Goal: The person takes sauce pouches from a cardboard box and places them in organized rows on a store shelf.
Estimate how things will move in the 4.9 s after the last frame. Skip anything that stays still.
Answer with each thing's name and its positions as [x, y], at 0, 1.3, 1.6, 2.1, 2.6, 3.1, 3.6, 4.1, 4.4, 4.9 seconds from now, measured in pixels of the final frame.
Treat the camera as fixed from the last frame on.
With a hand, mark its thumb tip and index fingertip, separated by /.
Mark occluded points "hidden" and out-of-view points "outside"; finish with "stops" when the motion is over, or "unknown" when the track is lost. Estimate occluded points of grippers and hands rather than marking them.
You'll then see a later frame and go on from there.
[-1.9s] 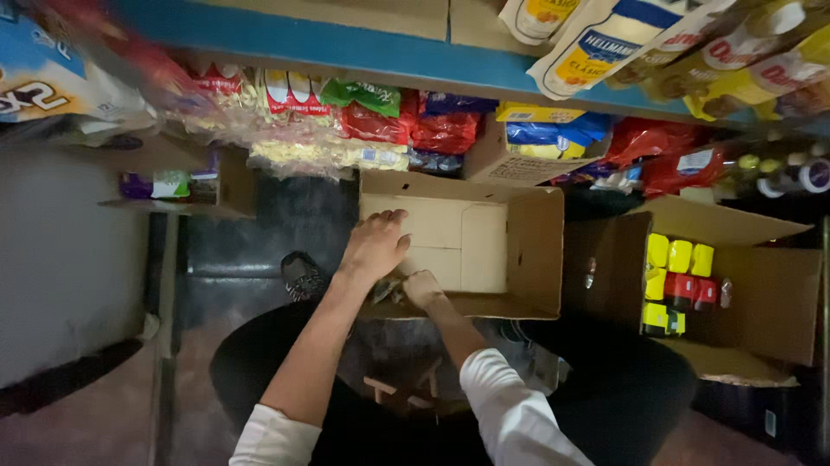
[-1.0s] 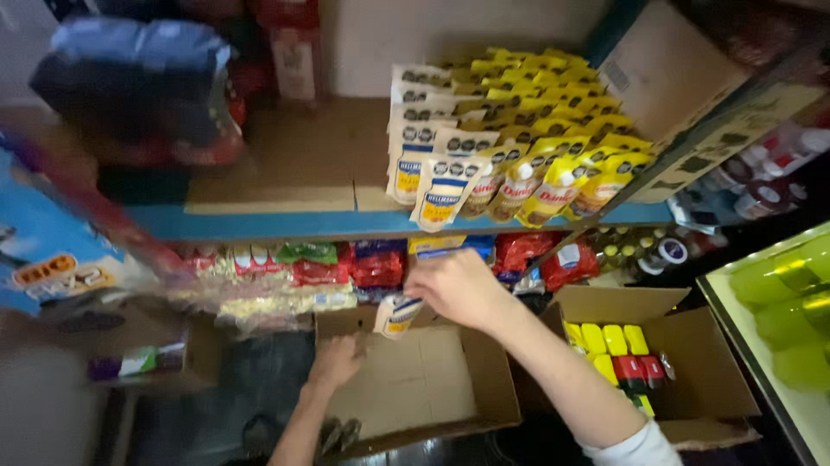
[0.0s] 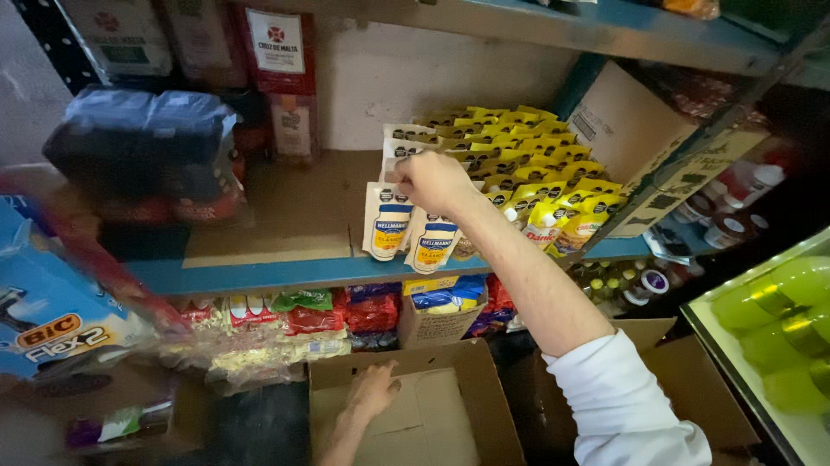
white Hellmann's mayonnaise pouch: hidden hidden hidden hidden hidden hidden hidden hidden [416, 422] [446, 427]
left hand: [399, 383]/[396, 365] [399, 386]/[397, 367] [398, 384]/[396, 365] [397, 386]/[396, 367] [390, 391]/[389, 375] [382, 404]/[378, 407] outside outside [389, 443]/[388, 452] [430, 425]/[436, 421]
right hand: [400, 186]/[398, 185] [407, 200]/[402, 187] [407, 201]/[401, 188] [401, 184]/[402, 175] [469, 311]/[468, 309] [478, 383]/[478, 375] [475, 376]/[476, 371] [472, 382]/[471, 376] [452, 414]/[445, 401] [454, 421]/[458, 424]

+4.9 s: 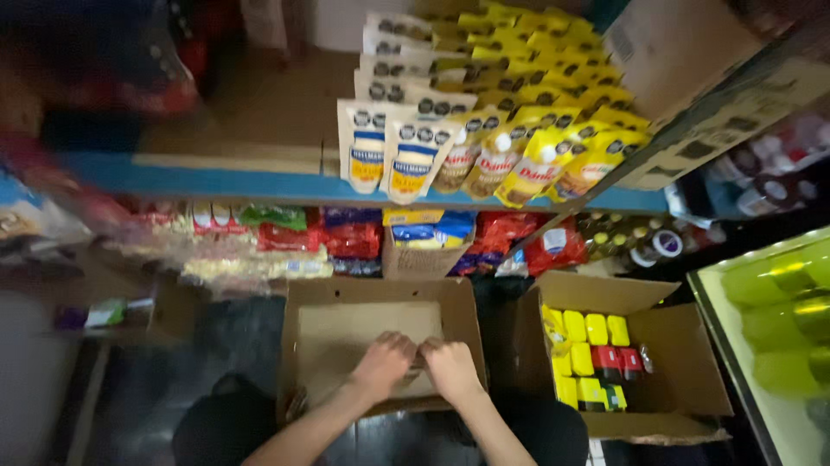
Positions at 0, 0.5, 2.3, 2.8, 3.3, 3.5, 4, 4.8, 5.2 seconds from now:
white Hellmann's mayonnaise pouch: [416, 362] [438, 316] [371, 31] [381, 27] [392, 15] stops
left hand: [402, 358]/[408, 355] [396, 296]/[392, 299] unknown
right hand: [425, 358]/[429, 361] [464, 298]/[471, 301] [399, 16]/[401, 14] [407, 23]/[410, 16] outside outside/[437, 0] [433, 260]/[439, 257] [319, 403]/[323, 408] [310, 407]/[313, 408]

